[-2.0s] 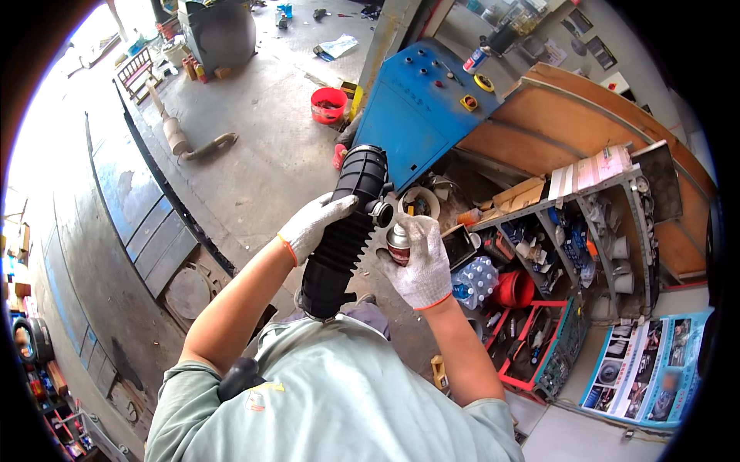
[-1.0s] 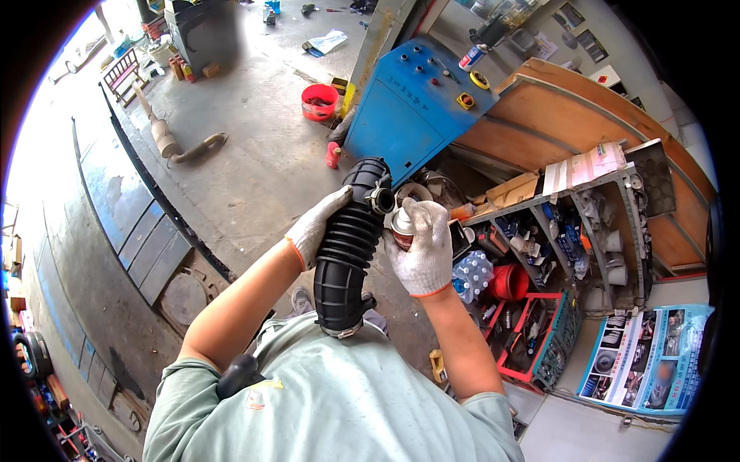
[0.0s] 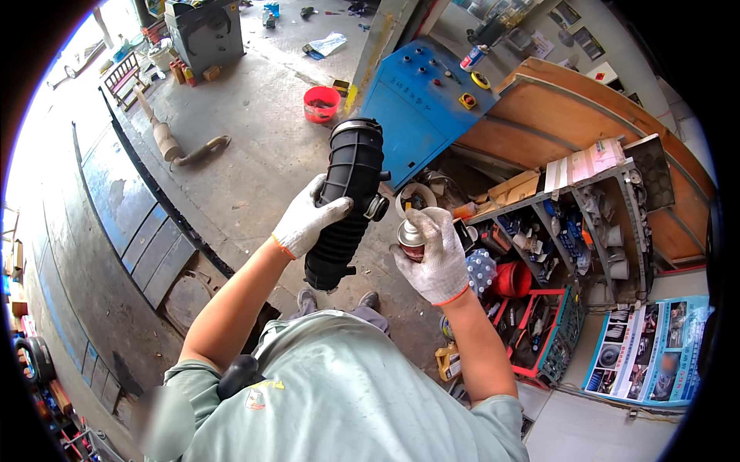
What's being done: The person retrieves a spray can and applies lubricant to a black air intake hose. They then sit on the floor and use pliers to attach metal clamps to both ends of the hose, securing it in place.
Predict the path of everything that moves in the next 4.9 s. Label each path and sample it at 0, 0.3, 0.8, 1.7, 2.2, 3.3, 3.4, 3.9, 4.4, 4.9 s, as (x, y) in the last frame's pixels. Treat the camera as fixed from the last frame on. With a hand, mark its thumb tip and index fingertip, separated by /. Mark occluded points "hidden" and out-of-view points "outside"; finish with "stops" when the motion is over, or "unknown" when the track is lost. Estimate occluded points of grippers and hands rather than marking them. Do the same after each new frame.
black ribbed air intake hose: (347, 202) (335, 193) (321, 153) (265, 52) (244, 19) outside outside outside outside outside
red and white spray can: (413, 239) (402, 235) (380, 191) (344, 84) (355, 117) (335, 29) (330, 29) (341, 20) outside (344, 9)
metal spring hose clamp: (376, 208) (366, 202) (345, 167) (263, 40) (247, 11) outside outside outside outside outside
left hand: (349, 200)/(351, 179) (338, 201)/(336, 172) (322, 163)/(317, 140) (245, 39)/(270, 43) (233, 13)/(248, 15) outside outside outside outside outside
right hand: (398, 250)/(411, 213) (388, 248)/(400, 207) (363, 203)/(382, 160) (334, 71)/(341, 59) (340, 103)/(356, 102) (332, 23)/(345, 26) (329, 24)/(345, 26) (340, 16)/(349, 19) outside (344, 8)/(347, 8)

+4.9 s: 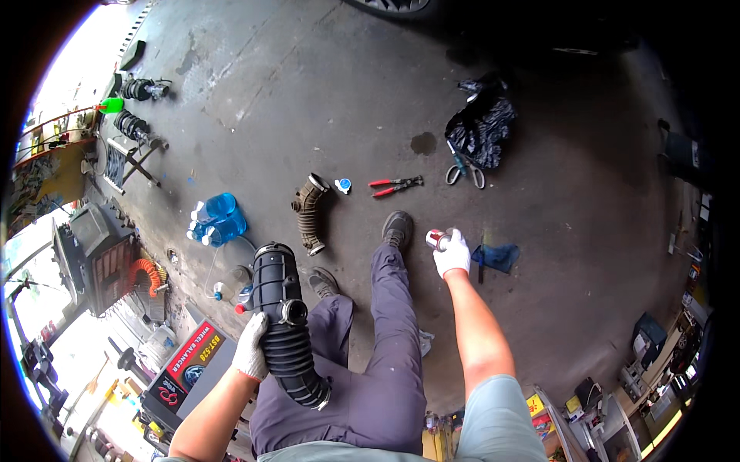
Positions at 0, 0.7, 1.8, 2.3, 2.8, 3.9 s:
black ribbed air intake hose: (284, 328) (299, 175) (265, 178) (291, 192) (288, 204) (278, 218)
red and white spray can: (438, 240) (435, 215) stops
black plastic resonator box: hidden hidden (331, 185) (321, 169) (330, 200) (317, 214)
metal spring hose clamp: (294, 312) (293, 138) (271, 161) (313, 196) (313, 223) (302, 242)
left hand: (264, 314)/(283, 306) (268, 148)/(306, 145) (241, 184)/(256, 148) (280, 206)/(294, 155) (267, 207)/(298, 172) (276, 240)/(291, 196)
right hand: (438, 249)/(450, 231) (388, 222)/(374, 189) (320, 216)/(309, 160) (316, 194)/(323, 147) (321, 223)/(327, 168) (305, 236)/(316, 187)

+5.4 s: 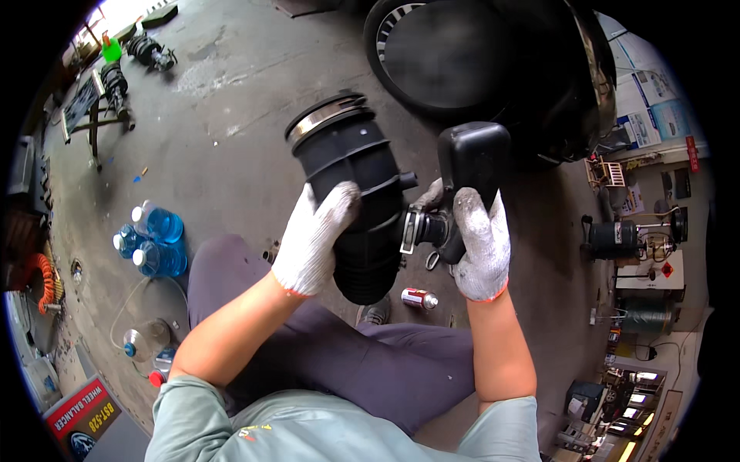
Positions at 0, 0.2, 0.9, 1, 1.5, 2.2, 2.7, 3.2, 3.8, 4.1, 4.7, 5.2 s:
black ribbed air intake hose: (361, 202) (338, 226) (289, 385) (288, 386) (307, 382) (281, 387) (275, 381) (251, 365) (264, 330) (268, 333) (272, 327) (274, 328)
black plastic resonator box: (469, 179) (460, 167) (220, 326) (230, 329) (257, 358) (205, 354) (203, 352) (182, 332) (207, 351) (216, 354) (221, 334) (224, 331)
red-handled hose clamp pliers: (392, 269) (392, 269) (392, 269) (392, 269) (384, 261) (429, 228) (339, 332) (301, 310) (269, 265) (307, 295) (307, 365) (297, 370)
metal spring hose clamp: (412, 230) (401, 234) (275, 370) (273, 371) (252, 377) (227, 384) (237, 368) (218, 340) (241, 338) (250, 344) (255, 338) (257, 336)
left hand: (338, 177)/(362, 169) (280, 199)/(338, 172) (226, 365)/(207, 303) (246, 360)/(241, 278) (252, 392)/(259, 349) (209, 386)/(219, 361) (214, 373)/(228, 352) (188, 350)/(210, 316) (227, 359)/(228, 331) (238, 363)/(238, 335) (239, 360)/(224, 326) (244, 360)/(225, 323)
right hand: (456, 191)/(446, 172) (457, 160)/(427, 170) (228, 338)/(248, 328) (230, 359)/(249, 337) (394, 259)/(398, 252) (437, 247)/(434, 238) (344, 381)/(335, 346) (332, 351)/(307, 312) (307, 281)/(280, 267) (329, 319)/(311, 299) (320, 368)/(308, 362) (304, 368)/(296, 367)

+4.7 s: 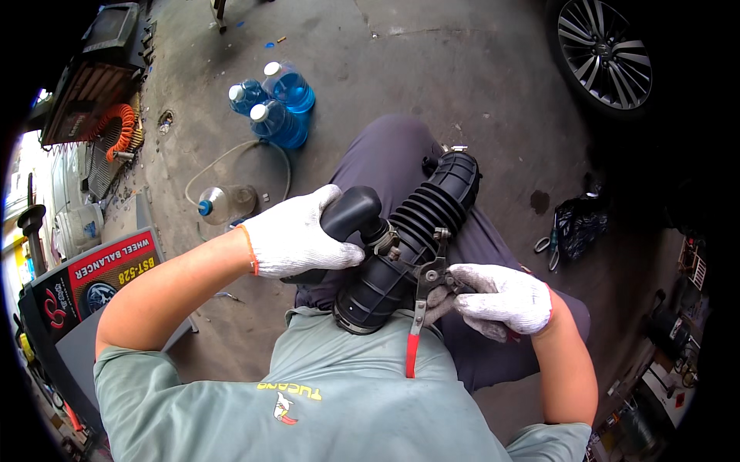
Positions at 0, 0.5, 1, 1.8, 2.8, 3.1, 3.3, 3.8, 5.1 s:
black ribbed air intake hose: (412, 237) (413, 238) (414, 240) (414, 242) (417, 241) (419, 241) (418, 241) (420, 239) (454, 231)
black plastic resonator box: (343, 222) (350, 219) (352, 221) (359, 223) (362, 222) (363, 222) (362, 222) (371, 226) (411, 202)
red-handled hose clamp pliers: (430, 295) (416, 295) (416, 299) (416, 317) (436, 306) (438, 310) (436, 312) (428, 325) (482, 311)
metal spring hose clamp: (385, 241) (388, 240) (389, 241) (393, 246) (396, 243) (398, 243) (397, 244) (403, 250) (439, 237)
left hand: (359, 259)/(347, 214) (364, 262)/(350, 210) (364, 268)/(351, 211) (366, 267)/(354, 211) (371, 267)/(360, 213) (371, 267)/(360, 213) (369, 266)/(360, 211) (365, 259)/(386, 195) (413, 240)/(422, 198)
right hand: (461, 306)/(432, 292) (444, 299)/(415, 292) (444, 305)/(413, 289) (418, 351)/(394, 312) (513, 314)/(402, 314) (512, 313)/(407, 320) (509, 322)/(419, 332) (454, 363)/(390, 330) (450, 346)/(405, 317)

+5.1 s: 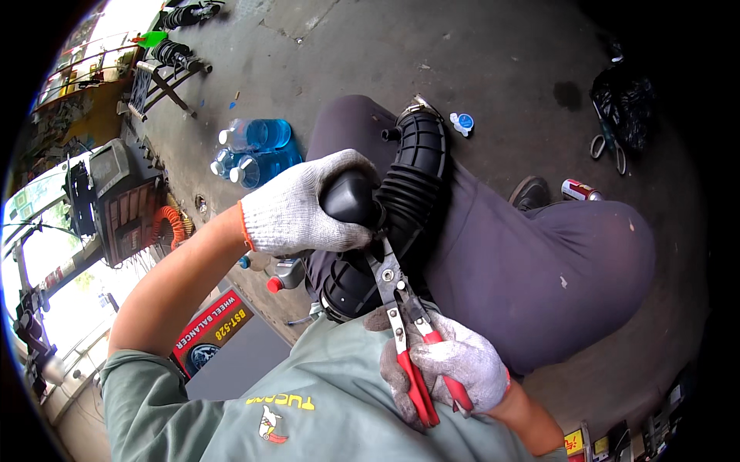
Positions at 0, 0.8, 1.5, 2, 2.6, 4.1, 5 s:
black ribbed air intake hose: (401, 208) (475, 39) (538, 34) (538, 34) (539, 61) (483, 47) (483, 47)
black plastic resonator box: (349, 199) outside (494, 73) (509, 65) (490, 81) (478, 87) (461, 37)
red-handled hose clamp pliers: (407, 318) (603, 145) (528, 140) (560, 57) (526, 55) (523, 96) (510, 103)
metal spring hose clamp: (379, 226) outside (511, 93) (552, 22) (520, 15) (491, 52) (477, 50)
left hand: (363, 238)/(370, 184) outside (511, 75)/(501, 59) (524, 60)/(510, 54) (504, 76)/(497, 70) (482, 100)/(478, 79) (491, 28)/(468, 29)
right hand: (419, 350)/(374, 323) (630, 250)/(533, 148) (525, 155)/(518, 145) (550, 68)/(551, 68) (513, 69)/(513, 73) (528, 95)/(518, 113) (513, 94)/(494, 108)

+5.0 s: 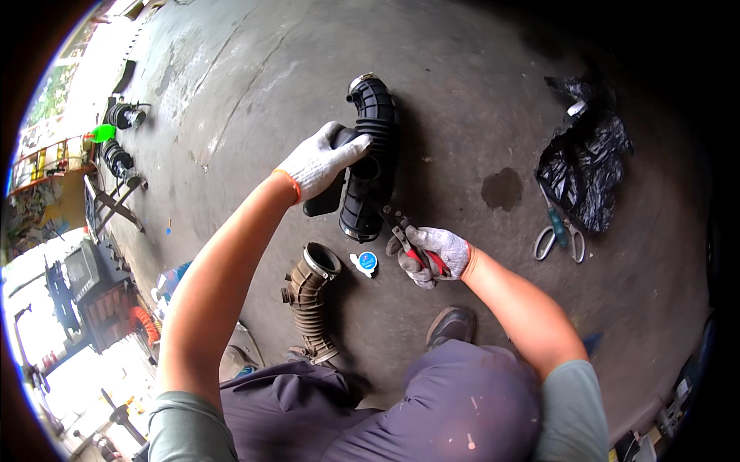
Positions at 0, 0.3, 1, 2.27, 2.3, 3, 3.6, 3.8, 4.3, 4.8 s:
black plastic resonator box: (335, 167) (356, 164) (351, 157) (366, 166) (368, 167) (376, 175) (366, 169) (334, 177) (324, 198) (334, 196)
red-handled hose clamp pliers: (408, 240) (410, 242) (393, 233) (422, 234) (424, 234) (440, 215) (431, 215) (441, 216) (446, 218) (455, 215)
metal spring hose clamp: (365, 171) hidden hidden hidden hidden hidden (391, 181) (377, 181) (342, 182) (357, 176)
left hand: (369, 144)/(352, 142) (370, 166)/(358, 146) (366, 154)/(342, 148) (387, 177)/(373, 150) (386, 180)/(374, 152) (376, 192)/(384, 158) (372, 187)/(371, 158) (352, 187)/(347, 163) (319, 183)/(340, 172) (343, 175)/(352, 168)
right hand: (412, 227)/(389, 250) (409, 228)/(387, 251) (392, 220)/(376, 243) (421, 225)/(406, 251) (423, 225)/(407, 251) (449, 215)/(440, 239) (440, 223)/(444, 227) (445, 217)/(457, 217) (463, 255)/(471, 214) (472, 245)/(460, 235)

